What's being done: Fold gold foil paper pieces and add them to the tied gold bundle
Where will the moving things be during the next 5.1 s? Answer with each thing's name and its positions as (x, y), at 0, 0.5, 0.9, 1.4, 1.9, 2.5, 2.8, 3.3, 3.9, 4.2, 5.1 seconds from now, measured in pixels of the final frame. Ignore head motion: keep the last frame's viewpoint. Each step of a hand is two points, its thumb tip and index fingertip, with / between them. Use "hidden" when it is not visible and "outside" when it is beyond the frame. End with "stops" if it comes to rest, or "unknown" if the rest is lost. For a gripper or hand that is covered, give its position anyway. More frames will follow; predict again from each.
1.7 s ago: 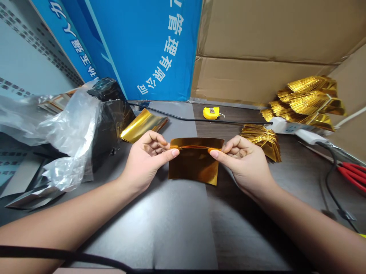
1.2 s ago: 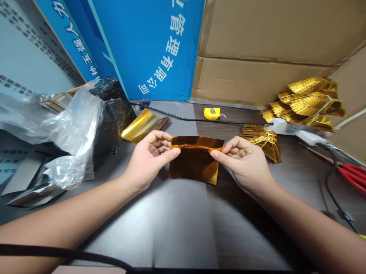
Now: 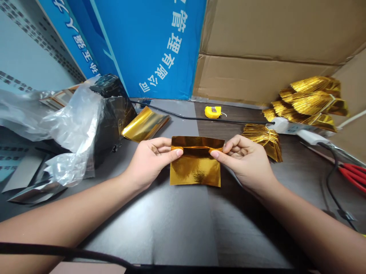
gold foil sheet with white back: (196, 161) (196, 159) (195, 161) (196, 164) (195, 172) stops
left hand: (187, 151)/(184, 146) (189, 151)/(180, 150) (185, 153)/(183, 149) (185, 174)/(194, 181) (184, 188)/(203, 195) (191, 189)/(195, 197) (191, 189)/(192, 193) (191, 187)/(193, 189) (190, 188)/(197, 191) (189, 188)/(197, 192) (181, 189)/(193, 194)
right hand: (208, 153)/(226, 154) (209, 153)/(225, 152) (210, 155)/(211, 144) (218, 165)/(205, 170) (200, 180)/(195, 171) (199, 187)/(191, 163) (197, 191)/(192, 163) (190, 202)/(191, 163) (187, 209)/(192, 163) stops

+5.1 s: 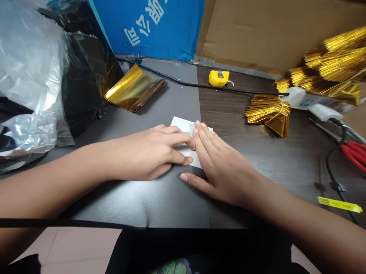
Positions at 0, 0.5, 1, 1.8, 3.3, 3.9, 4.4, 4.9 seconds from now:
gold foil sheet with white back: (191, 142) (190, 142) (190, 141) (187, 142) (196, 144) (203, 143) (202, 145) (199, 145)
left hand: (174, 161)/(188, 166) (175, 162)/(187, 166) (174, 163)/(184, 168) (176, 164)/(187, 167) (183, 152)/(195, 151) (200, 155)/(214, 151) (193, 167)/(208, 161) (191, 167)/(205, 163)
right hand: (180, 179)/(191, 134) (179, 176)/(193, 131) (177, 181)/(191, 132) (190, 139)/(186, 117) (196, 154)/(184, 142) (200, 147)/(194, 149) (201, 149)/(191, 134) (201, 146)/(189, 141)

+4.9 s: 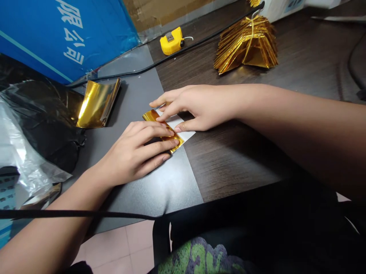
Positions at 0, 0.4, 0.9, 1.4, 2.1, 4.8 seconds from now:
left hand: (168, 155)/(179, 145) (168, 155)/(180, 143) (168, 154)/(180, 143) (168, 154)/(181, 143) (168, 155)/(182, 143) (155, 154)/(163, 150)

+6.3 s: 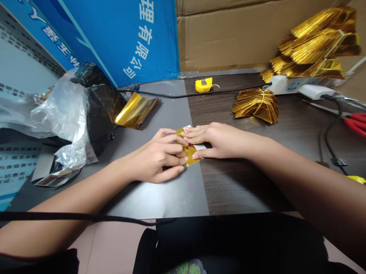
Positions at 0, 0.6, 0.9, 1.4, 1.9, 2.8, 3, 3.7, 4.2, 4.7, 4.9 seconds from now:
gold foil sheet with white back: (190, 147) (189, 145) (188, 146) (190, 145) (185, 145) (182, 162) stops
left hand: (185, 168)/(184, 168) (174, 141)/(172, 142) (170, 134)/(167, 137) (174, 141)/(176, 143) (177, 155)/(175, 159) (173, 143)/(172, 143) (171, 145)/(170, 145) (169, 148)/(171, 149) (169, 151)/(172, 152) (167, 151)/(172, 151) (166, 153)/(173, 154)
right hand: (193, 157)/(179, 148) (194, 156)/(180, 143) (193, 157)/(180, 143) (195, 153)/(180, 143) (194, 146)/(188, 146) (187, 157)/(175, 167) (188, 157)/(174, 167) (186, 158)/(174, 164) (187, 158)/(179, 158) (188, 156)/(183, 163) (187, 156)/(183, 164)

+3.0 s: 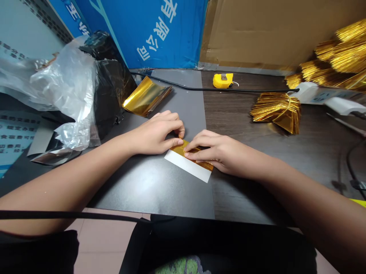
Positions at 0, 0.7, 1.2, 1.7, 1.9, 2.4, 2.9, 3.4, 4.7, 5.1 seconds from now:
left hand: (181, 140)/(179, 139) (179, 142)/(180, 143) (179, 146)/(182, 147) (178, 145)/(182, 145) (176, 147)/(182, 149) (174, 149)/(184, 154) (170, 148)/(181, 150) (175, 146)/(178, 151) (173, 148)/(174, 147) (172, 146)/(173, 151)
right hand: (199, 155)/(182, 164) (197, 156)/(182, 160) (197, 156)/(187, 155) (199, 154)/(191, 160) (199, 154)/(191, 161) (193, 157)/(188, 161) (195, 155)/(189, 160) (192, 150)/(182, 152) (187, 145)/(186, 154) (189, 147)/(188, 157)

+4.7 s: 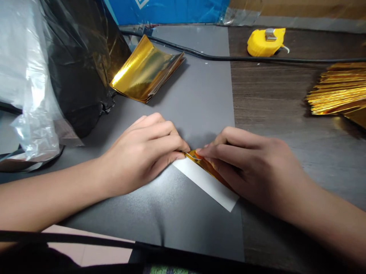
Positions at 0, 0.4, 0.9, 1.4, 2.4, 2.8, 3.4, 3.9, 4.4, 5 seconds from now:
left hand: (186, 155)/(187, 152) (184, 153)/(185, 157) (179, 150)/(185, 159) (177, 149)/(184, 158) (173, 146)/(183, 157) (171, 151)/(181, 158) (172, 153)/(172, 160) (178, 156)/(190, 161) (175, 159)/(188, 159) (174, 157)/(185, 159)
right hand: (209, 153)/(205, 163) (211, 156)/(208, 169) (208, 158)/(208, 171) (208, 163)/(203, 169) (214, 168)/(206, 171) (210, 167)/(206, 168) (212, 165)/(199, 159) (208, 165)/(197, 162) (218, 175)/(199, 163) (237, 175)/(193, 164)

